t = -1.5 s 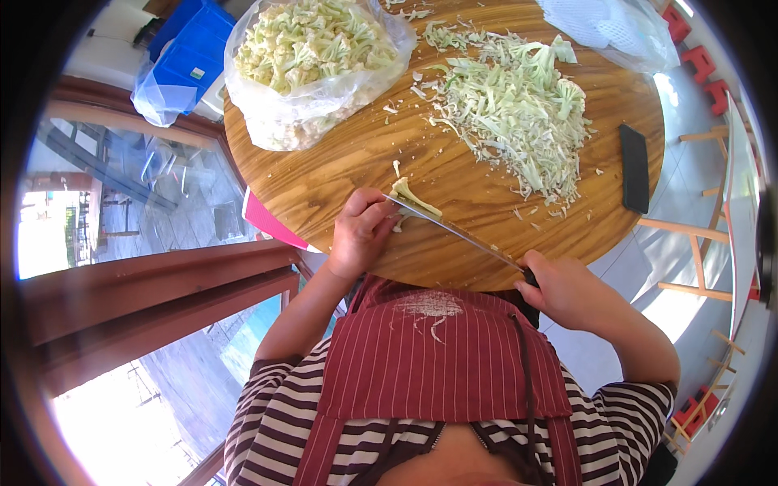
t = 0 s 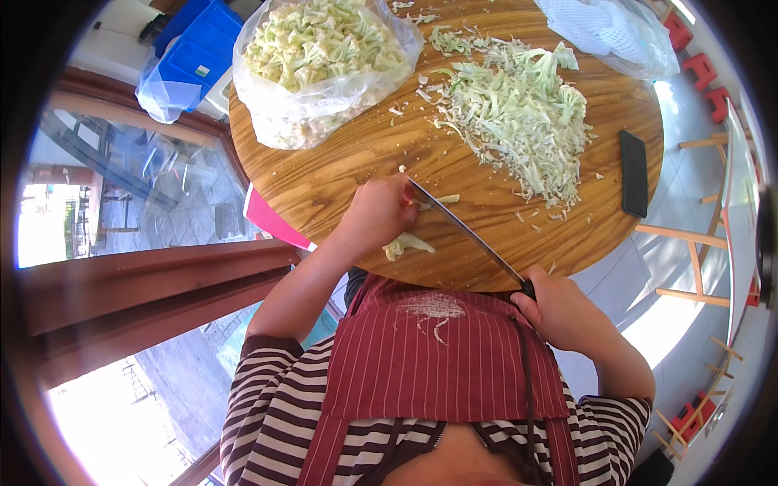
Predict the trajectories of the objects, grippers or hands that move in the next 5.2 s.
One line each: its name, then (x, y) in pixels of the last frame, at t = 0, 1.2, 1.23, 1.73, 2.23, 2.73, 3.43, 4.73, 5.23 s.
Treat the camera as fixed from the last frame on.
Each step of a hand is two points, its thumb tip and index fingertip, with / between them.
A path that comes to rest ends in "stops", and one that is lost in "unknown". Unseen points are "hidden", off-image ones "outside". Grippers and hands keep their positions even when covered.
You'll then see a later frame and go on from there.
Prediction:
cleaver with dark handle: (472, 237) (480, 237) (480, 237) (479, 246) (477, 243) (472, 242) (530, 226) (526, 227) (510, 232)
small cauliflower sprig: (421, 200) (424, 197) (424, 197) (422, 194) (421, 195) (424, 197) (450, 203) hidden hidden
cauliflower floret piece: (404, 245) (404, 245) (404, 245) (404, 245) (404, 245) (404, 245) (404, 245) (404, 245) (413, 208)
left hand: (410, 204)/(407, 194) (408, 207)/(410, 195) (408, 207)/(410, 195) (410, 201)/(408, 196) (410, 199)/(406, 199) (408, 206)/(405, 204) (435, 209)/(441, 197) (356, 98)/(369, 72) (402, 223)/(411, 209)
right hand: (516, 298)/(534, 288) (526, 305)/(537, 290) (527, 305)/(537, 290) (527, 313)/(539, 295) (525, 312)/(536, 295) (516, 306)/(538, 296) (558, 303)/(563, 293) (552, 303)/(555, 292) (540, 306)/(546, 292)

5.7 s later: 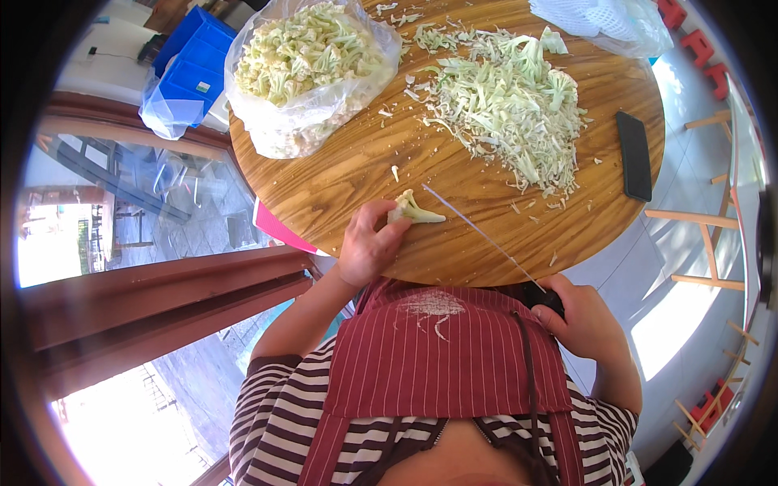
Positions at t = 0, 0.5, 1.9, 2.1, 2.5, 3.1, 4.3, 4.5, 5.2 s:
cleaver with dark handle: (489, 239) (471, 258) (481, 245) (480, 254) (486, 248) (485, 247) (483, 243) (475, 255) (470, 248)
left hand: (399, 230)/(408, 220) (401, 232)/(406, 223) (409, 221)/(408, 203) (412, 218)/(408, 197) (416, 206)/(406, 179) (404, 212)/(397, 183) (400, 224)/(405, 214) stops

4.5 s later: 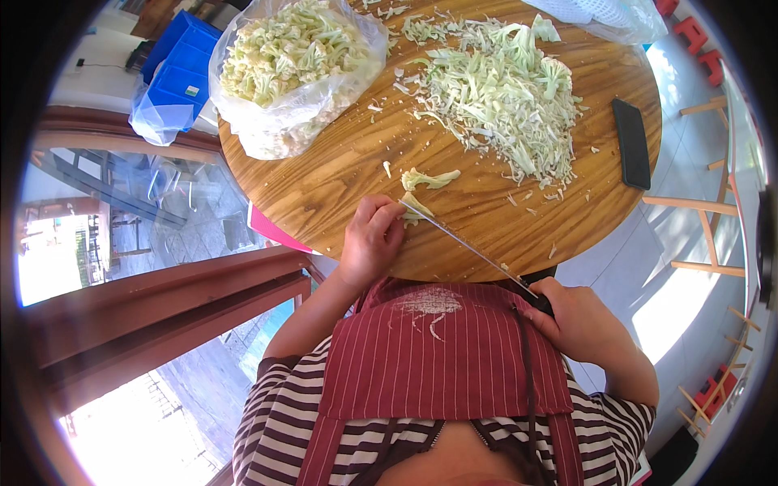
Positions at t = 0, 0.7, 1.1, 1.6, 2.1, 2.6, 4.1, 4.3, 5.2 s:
cleaver with dark handle: (473, 250) (467, 243) (482, 235) (485, 237) (487, 250) (486, 258) (475, 257) (476, 257) (506, 224)
cauliflower floret piece: (413, 210) (414, 214) (408, 222) (416, 217) (422, 214) (420, 218) (411, 224) (409, 226) (421, 202)
left hand: (398, 219)/(399, 209) (401, 220)/(403, 210) (394, 231)/(395, 222) (406, 238)/(418, 223) (407, 229)/(415, 216) (408, 234)/(417, 223) (401, 239)/(406, 231) (400, 241)/(408, 234) (418, 219)/(409, 181)
right hand: (527, 316)/(539, 295) (521, 303)/(540, 289) (529, 303)/(542, 286) (537, 311)/(547, 292) (540, 319)/(549, 300) (538, 323)/(547, 305) (529, 319)/(538, 301) (529, 319)/(540, 304) (547, 308)/(553, 292)

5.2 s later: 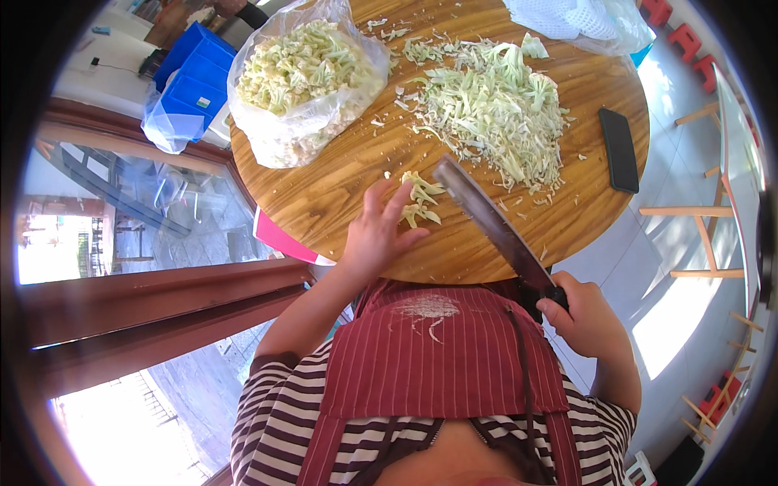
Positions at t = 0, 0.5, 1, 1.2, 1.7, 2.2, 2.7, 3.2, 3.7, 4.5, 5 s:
cleaver with dark handle: (497, 227) (529, 220) (527, 215) (541, 212) (510, 253) (498, 254) (493, 250) (481, 261) (473, 203) (448, 210) (448, 210)
cauliflower floret piece: (418, 209) (430, 198) hidden hidden hidden hidden hidden hidden hidden hidden hidden
large cauliflower chunk: (508, 61) (508, 61) (508, 61) (508, 61) (508, 61) (497, 74) (439, 119) (433, 139) stops
long-stemmed cauliflower floret: (541, 90) (541, 90) (541, 90) (541, 90) (541, 90) (541, 90) (541, 90) (546, 97) (456, 42) (407, 94) (456, 106)
left hand: (416, 225)/(407, 190) (423, 207)/(432, 189) (274, 57)/(262, 36) (303, 47)/(292, 27) (471, 78)/(469, 61) (512, 66)/(485, 56) (443, 117)/(421, 96) (546, 110)/(542, 80) (457, 22)/(440, 28) (410, 89)/(382, 83) (444, 103)/(421, 63)
right hand: (539, 305)/(545, 291) (555, 295)/(557, 290) (555, 294)/(558, 291) (560, 293)/(561, 289) (546, 316)/(547, 303) (544, 313)/(543, 299) (540, 312)/(540, 297) (537, 308)/(536, 293) (534, 233)/(534, 208) (449, 106)/(437, 105) (466, 95)/(454, 98)

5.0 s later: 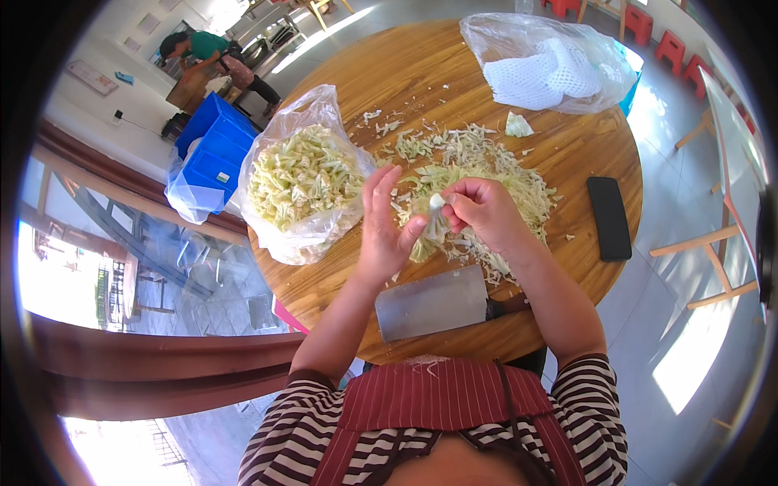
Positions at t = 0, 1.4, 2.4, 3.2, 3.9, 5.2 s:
long-stemmed cauliflower floret: (435, 216) (422, 228) (417, 227) (394, 218) (422, 223) (417, 223)
left hand: (426, 213)/(402, 175) (417, 233)/(419, 220) (413, 230)/(417, 222) (383, 211)/(397, 197) (418, 232)/(424, 215) (422, 230)/(419, 213)
right hand: (446, 201)/(437, 204) (436, 225)/(433, 228) (436, 228)/(434, 234) (469, 183)/(463, 179) (435, 225)/(436, 232) (435, 225)/(433, 233)

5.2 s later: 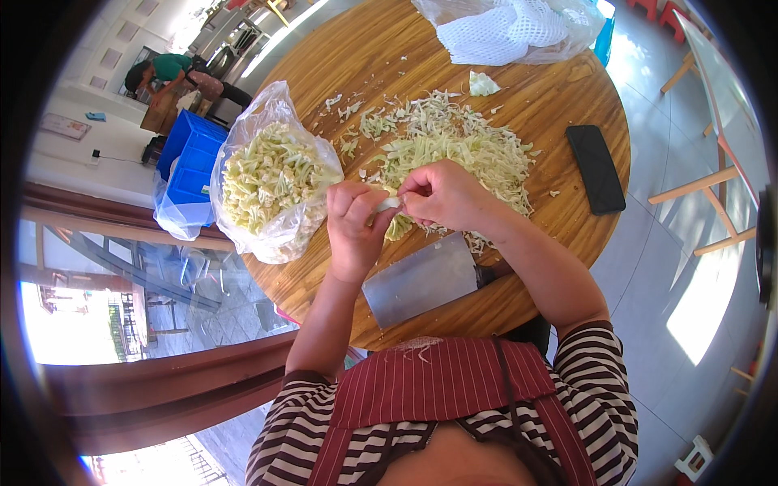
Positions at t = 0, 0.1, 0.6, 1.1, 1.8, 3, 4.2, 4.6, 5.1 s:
cleaver with dark handle: (430, 279) (430, 279) (430, 279) (430, 279) (430, 278) (430, 285) (462, 311) (456, 304) (445, 324)
long-stemmed cauliflower floret: (387, 202) (384, 201) (363, 194) (385, 202) (339, 301) (395, 299) stops
left hand: (395, 208)/(387, 191) (399, 207)/(390, 186) (350, 191)/(360, 179) (394, 209)/(387, 193) (344, 302)/(337, 295) (407, 319)/(388, 295) (383, 315)/(383, 302) (387, 313)/(375, 291) (385, 311)/(376, 296)
right hand: (405, 201)/(405, 209) (408, 198)/(405, 204) (436, 153)/(432, 153) (399, 194)/(393, 181) (497, 285)/(483, 261) (491, 333)/(493, 304) (521, 357)/(522, 333) (521, 352)/(521, 325) (515, 367)/(512, 342)

